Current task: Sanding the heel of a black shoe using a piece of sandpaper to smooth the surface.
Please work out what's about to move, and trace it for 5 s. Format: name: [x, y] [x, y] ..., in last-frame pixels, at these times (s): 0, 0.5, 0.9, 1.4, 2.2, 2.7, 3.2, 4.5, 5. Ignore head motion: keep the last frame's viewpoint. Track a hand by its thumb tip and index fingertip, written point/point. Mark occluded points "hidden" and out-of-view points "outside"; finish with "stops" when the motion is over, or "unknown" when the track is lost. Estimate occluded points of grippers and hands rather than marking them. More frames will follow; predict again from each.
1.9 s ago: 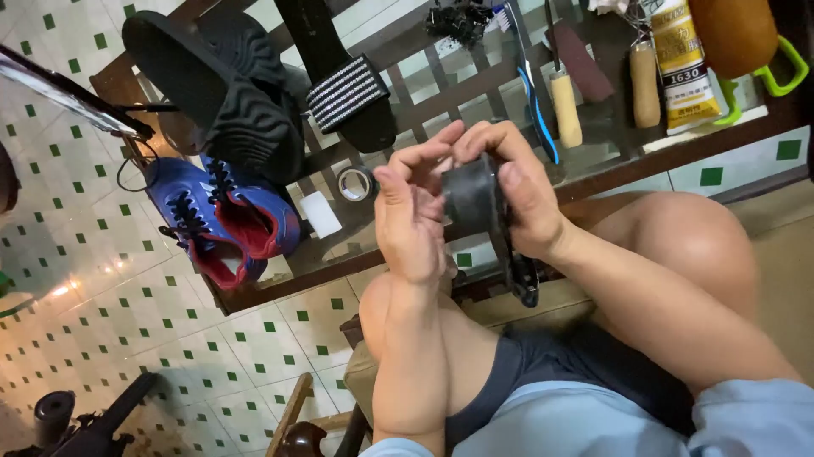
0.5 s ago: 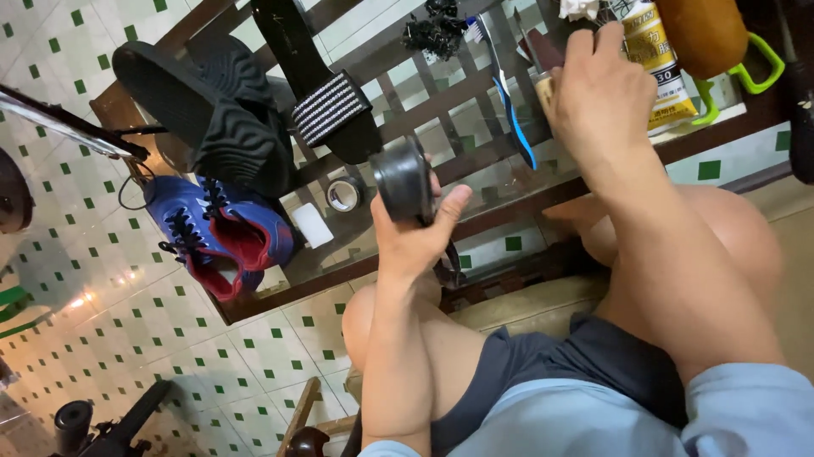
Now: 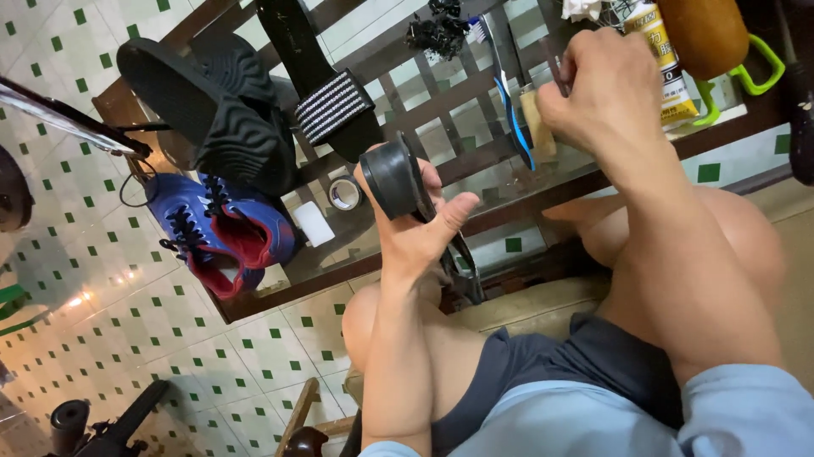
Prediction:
black heeled sandal: [417, 209] [441, 223] [450, 269] [454, 218] [449, 215] [465, 215] [446, 209] [447, 271] [448, 271]
folded maroon sandpaper: [560, 74] [508, 7] [481, 65] outside [473, 58] [520, 3] [499, 107] [491, 71] [469, 65]
left hand: [468, 201]/[393, 152] [485, 224]/[429, 157] [491, 229]/[442, 153] [492, 227]/[461, 155] [484, 220]/[458, 149] [477, 246]/[469, 176] [453, 253]/[458, 172] [474, 211]/[447, 156] [485, 207]/[453, 167]
right hand: [555, 82]/[574, 80] [503, 107]/[487, 64] [445, 165]/[444, 170] [461, 101]/[491, 89] [451, 152]/[461, 153] [501, 136]/[490, 124] [465, 187]/[475, 193] [461, 156]/[454, 173] [460, 126]/[462, 151]

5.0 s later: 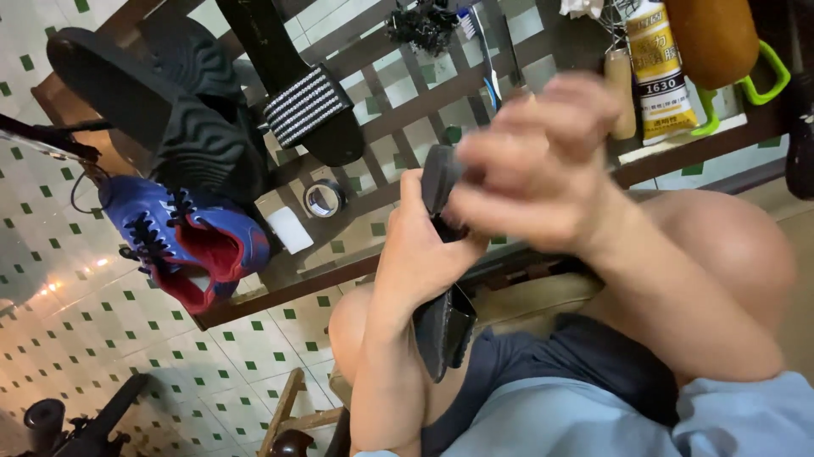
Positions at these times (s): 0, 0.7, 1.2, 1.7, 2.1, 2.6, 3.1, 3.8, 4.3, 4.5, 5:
black heeled sandal: [443, 298] [453, 231] [449, 240] [449, 230] [447, 227] [474, 213] [463, 216] [452, 289] [459, 218] [460, 215] [458, 286]
folded maroon sandpaper: [481, 175] [486, 135] [509, 137] [495, 133] [490, 149] [530, 113] [513, 101] [487, 172] [533, 128] [536, 97] [496, 145]
left hand: [480, 230]/[446, 186] [485, 226]/[447, 177] [478, 237]/[448, 179] [474, 223]/[431, 174] [475, 220]/[433, 178] [498, 212]/[453, 163] [496, 213]/[452, 165] [497, 216]/[462, 161] [496, 217]/[460, 158] [496, 214]/[455, 160] [499, 209]/[453, 166]
right hand: [454, 154]/[457, 184] [442, 155]/[472, 138] [511, 177]/[484, 175] [459, 151]/[475, 144] [441, 163]/[471, 156] [490, 139]/[510, 123] [478, 139]/[490, 123] [458, 175]/[467, 187] [514, 144]/[509, 153] [517, 131]/[493, 133] [456, 158]/[483, 153]

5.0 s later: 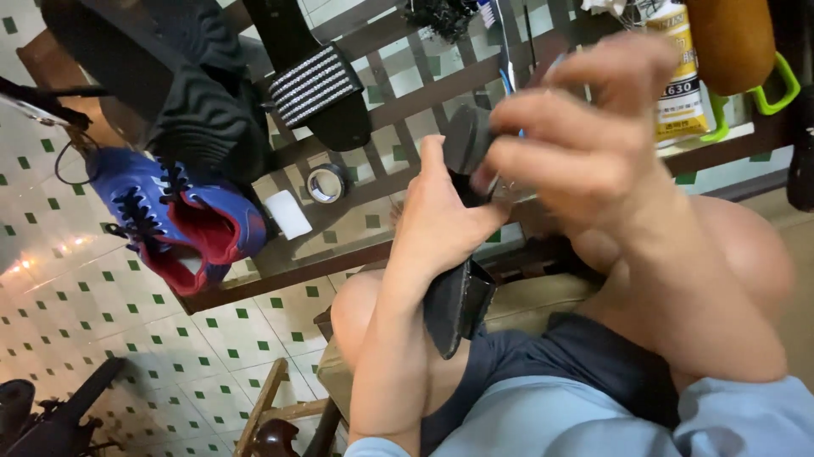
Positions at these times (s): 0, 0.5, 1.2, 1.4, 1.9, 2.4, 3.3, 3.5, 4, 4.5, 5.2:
black heeled sandal: [460, 277] [469, 273] [466, 275] [467, 272] [470, 273] [463, 275] [471, 270] [471, 274] [472, 271] stops
folded maroon sandpaper: [514, 132] [534, 93] [501, 156] [530, 109] [536, 92] [504, 140] [525, 110] [505, 156] [514, 144] [531, 102] [507, 165]
left hand: [507, 201]/[462, 156] [503, 196]/[461, 148] [509, 202]/[457, 154] [502, 200]/[459, 148] [504, 199]/[458, 149] [507, 205]/[459, 157] [522, 196]/[467, 152] [518, 208]/[464, 154] [513, 200]/[462, 155] [523, 187]/[457, 152] [507, 203]/[457, 149]
right hand: [473, 143]/[500, 139] [489, 117]/[514, 118] [476, 186]/[485, 174] [477, 155]/[511, 132] [486, 122]/[509, 112] [464, 175]/[484, 161] [480, 138]/[505, 126] [458, 175]/[480, 169] [469, 163]/[491, 154] [477, 137]/[516, 123] [458, 166]/[482, 168]

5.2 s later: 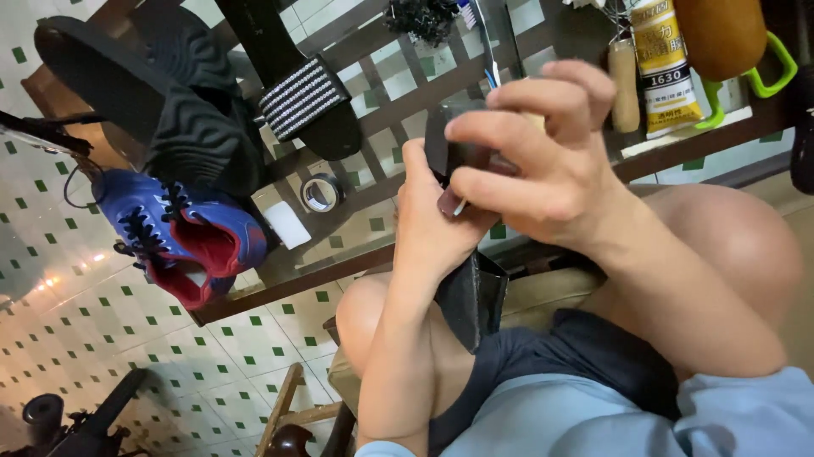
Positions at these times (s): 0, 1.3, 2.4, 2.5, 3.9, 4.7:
black heeled sandal: [471, 270] [448, 217] [431, 192] [426, 189] [427, 229] [429, 229]
folded maroon sandpaper: [490, 165] [534, 145] [443, 207] [441, 207] [490, 158] [499, 158]
left hand: [498, 202]/[444, 151] [477, 252]/[422, 172] [358, 175]/[443, 154] [351, 171]/[440, 149] [337, 160]/[435, 152] [341, 160]/[435, 163]
right hand: [441, 169]/[464, 169] [524, 150]/[534, 142] [448, 217]/[458, 215] [449, 220]/[459, 218] [491, 171]/[503, 165] [488, 170]/[504, 160]

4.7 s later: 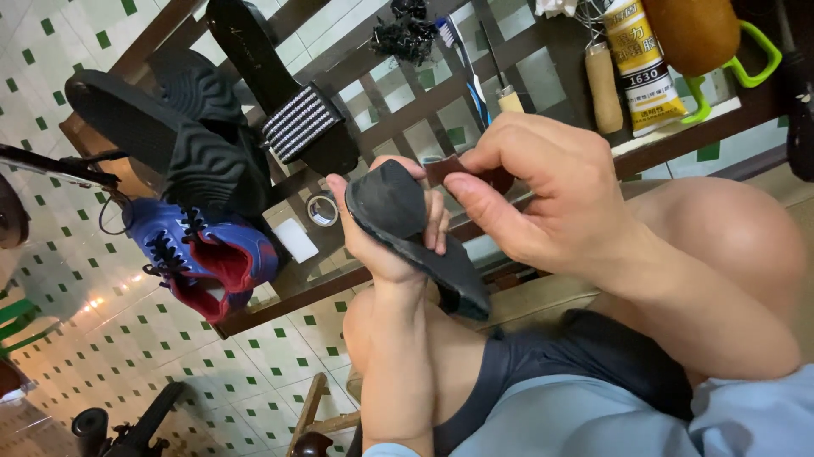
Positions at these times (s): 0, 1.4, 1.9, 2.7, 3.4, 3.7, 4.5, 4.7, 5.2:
black heeled sandal: [415, 241] [435, 216] [450, 220] [448, 273] [444, 256] [442, 252] [431, 250] [440, 255] [436, 244]
folded maroon sandpaper: [468, 171] [453, 219] [483, 215] [462, 206] [460, 168] [463, 167] [465, 189] [458, 171] [474, 187]
left hand: [326, 179]/[415, 177] [372, 209]/[431, 176] [396, 202]/[429, 191] [417, 197]/[443, 225] [413, 194]/[435, 226] [407, 188]/[431, 217] [403, 185]/[431, 213] [409, 188]/[437, 218] [403, 179]/[435, 210]
right hand: [460, 183]/[471, 173] [466, 232]/[479, 228] [485, 229]/[505, 226] [440, 213]/[462, 220] [432, 203]/[450, 191] [461, 206]/[450, 202] [459, 219]/[453, 218] [471, 196]/[449, 205] [481, 212]/[465, 221]

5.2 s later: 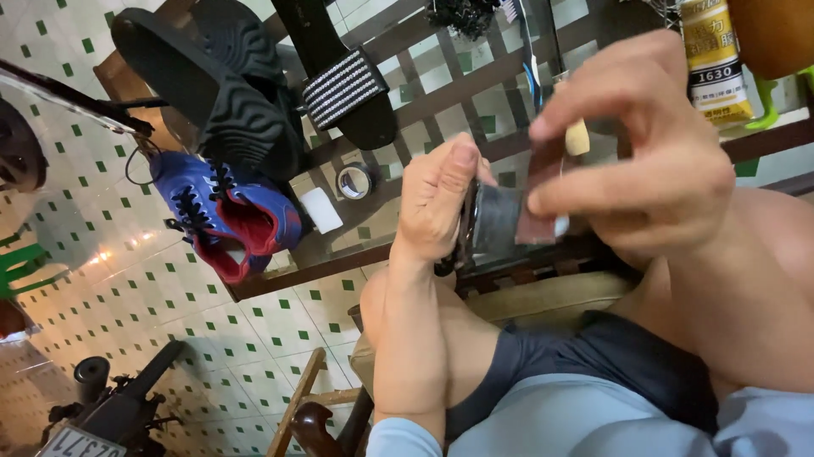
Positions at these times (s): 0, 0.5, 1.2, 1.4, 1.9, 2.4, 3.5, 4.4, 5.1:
black heeled sandal: [487, 223] [492, 232] [496, 229] [484, 229] [495, 244] [485, 239] [484, 240] [481, 240] [468, 199]
folded maroon sandpaper: [546, 165] [533, 151] [542, 145] [543, 170] [539, 140] [536, 217] [530, 188] [537, 191] [587, 115]
left hand: [464, 151]/[489, 189] [472, 159]/[495, 193] [473, 154]/[496, 193] [466, 155]/[487, 193] [480, 172]/[489, 213] [489, 168]/[492, 202] [492, 167]/[491, 205] [472, 167]/[484, 206] [452, 127]/[474, 135]
right hand: [549, 193]/[532, 199] [534, 209]/[521, 190] [538, 196]/[527, 187] [550, 197]/[529, 208] [554, 172]/[531, 180] [522, 239]/[520, 249] [488, 225]/[521, 209] [533, 219]/[520, 229] [544, 136]/[555, 142]

